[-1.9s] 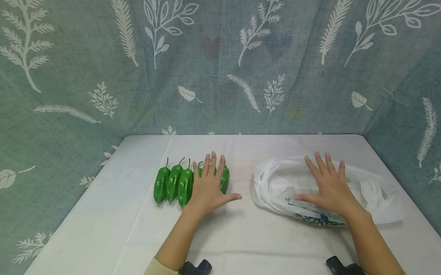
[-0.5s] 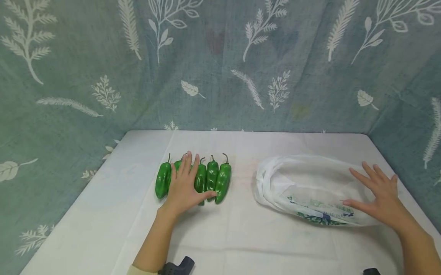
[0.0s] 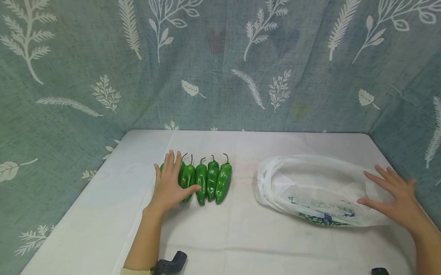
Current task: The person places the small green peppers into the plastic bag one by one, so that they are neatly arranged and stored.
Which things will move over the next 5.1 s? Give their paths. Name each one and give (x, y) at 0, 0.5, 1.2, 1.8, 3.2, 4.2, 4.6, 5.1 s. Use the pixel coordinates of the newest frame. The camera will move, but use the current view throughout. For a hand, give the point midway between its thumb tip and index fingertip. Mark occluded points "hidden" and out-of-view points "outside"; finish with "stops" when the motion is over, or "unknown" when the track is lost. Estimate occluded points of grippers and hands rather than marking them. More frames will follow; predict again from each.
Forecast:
small green pepper: (163, 178) (163, 178) (163, 178) (162, 178) (160, 170) (172, 165) (185, 165) (197, 167)
left hand: (182, 169) (162, 165) (154, 167) (155, 171) (152, 169) (165, 163) (178, 163) (189, 166)
right hand: (351, 185) (361, 186) (362, 189) (357, 193) stops

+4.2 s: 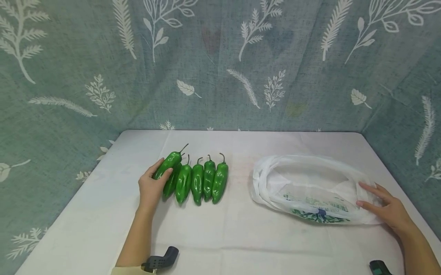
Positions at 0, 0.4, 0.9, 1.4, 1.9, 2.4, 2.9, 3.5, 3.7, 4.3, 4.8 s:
small green pepper: (167, 164) (181, 164) (193, 166) (208, 165) (226, 165) (244, 165) (263, 168) (283, 170) (291, 171) (310, 176) (311, 178)
left hand: (161, 163) (174, 163) (186, 165) (202, 165) (219, 164) (237, 165) (254, 166) (277, 169) (285, 171) (306, 176) (301, 176)

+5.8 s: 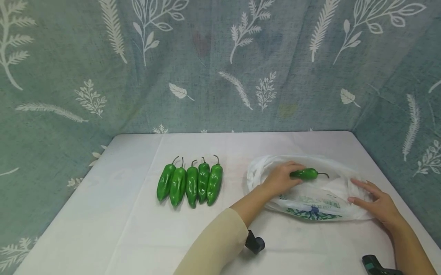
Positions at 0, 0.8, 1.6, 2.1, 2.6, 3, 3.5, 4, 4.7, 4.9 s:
left hand: (295, 174) (283, 173) (259, 172) (241, 172) (216, 169) (202, 165) (186, 160) (170, 159) (153, 166) (156, 169)

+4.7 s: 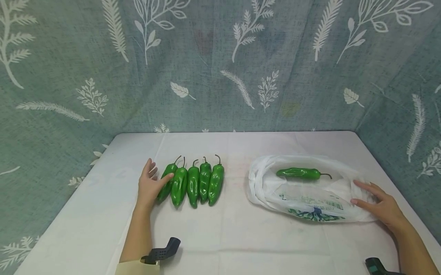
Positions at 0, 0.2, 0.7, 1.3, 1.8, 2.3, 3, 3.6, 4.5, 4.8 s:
small green pepper: (166, 182) (166, 182) (165, 181) (160, 174) (160, 166) (166, 166) (181, 166) (206, 164) (243, 163) (259, 165)
left hand: (154, 166) (157, 168) (160, 174) (155, 168) (156, 160) (161, 159) (180, 163) (202, 164) (240, 164) (255, 167)

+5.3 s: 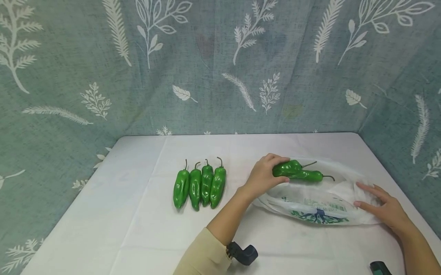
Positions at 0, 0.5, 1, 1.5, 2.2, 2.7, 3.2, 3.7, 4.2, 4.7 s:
small green pepper: (286, 169) (306, 177) (311, 184) (308, 183) (307, 183) stops
left hand: (281, 170) (298, 176) (307, 184) (301, 182) (300, 180) (292, 180) (284, 177) (275, 172) (256, 167) (234, 164)

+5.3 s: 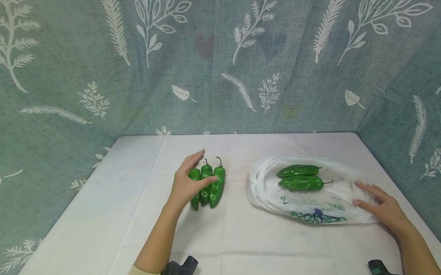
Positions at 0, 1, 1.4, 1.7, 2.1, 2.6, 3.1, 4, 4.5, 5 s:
small green pepper: (180, 188) (180, 188) (180, 188) (180, 187) (179, 183) (177, 181) (175, 179) (182, 181) stops
left hand: (203, 164) (177, 176) (175, 178) (172, 180) (171, 181) (168, 182) (166, 178) (176, 178) (176, 177) (179, 177)

